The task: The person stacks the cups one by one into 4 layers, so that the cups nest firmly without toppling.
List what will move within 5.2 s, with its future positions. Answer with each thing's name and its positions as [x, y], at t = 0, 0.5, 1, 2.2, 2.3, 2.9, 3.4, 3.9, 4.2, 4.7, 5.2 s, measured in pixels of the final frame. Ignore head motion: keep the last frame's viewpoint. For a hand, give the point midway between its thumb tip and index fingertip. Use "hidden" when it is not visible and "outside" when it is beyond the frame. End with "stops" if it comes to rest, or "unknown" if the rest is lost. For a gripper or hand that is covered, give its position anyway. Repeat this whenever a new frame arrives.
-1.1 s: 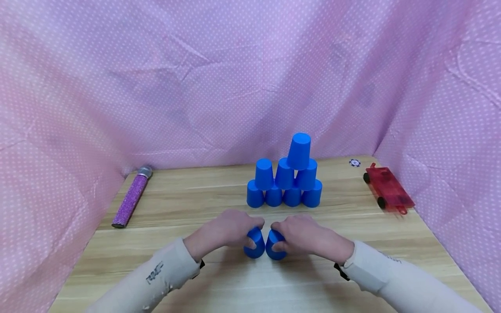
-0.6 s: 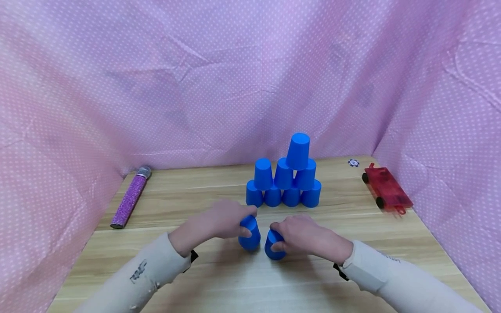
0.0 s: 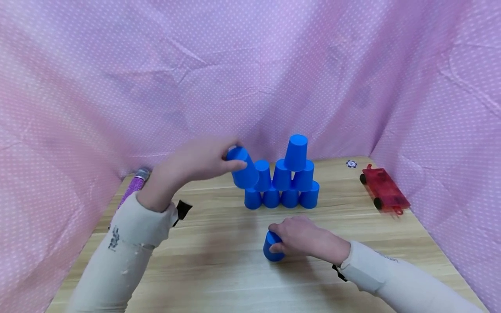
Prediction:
blue plastic cup: [243, 169] [262, 149] [273, 153] stops
left hand: [241, 163] [264, 139] [275, 141] [276, 142] [276, 142] [264, 135] [237, 177] [244, 199] [248, 200] [252, 199] [252, 198]

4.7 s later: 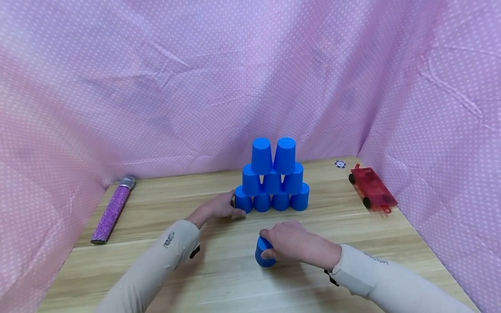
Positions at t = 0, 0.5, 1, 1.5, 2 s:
blue plastic cup: [265, 251] [264, 251] [264, 251] [280, 208] [292, 152]
right hand: [260, 253] [260, 253] [261, 252] [279, 206] [291, 143]

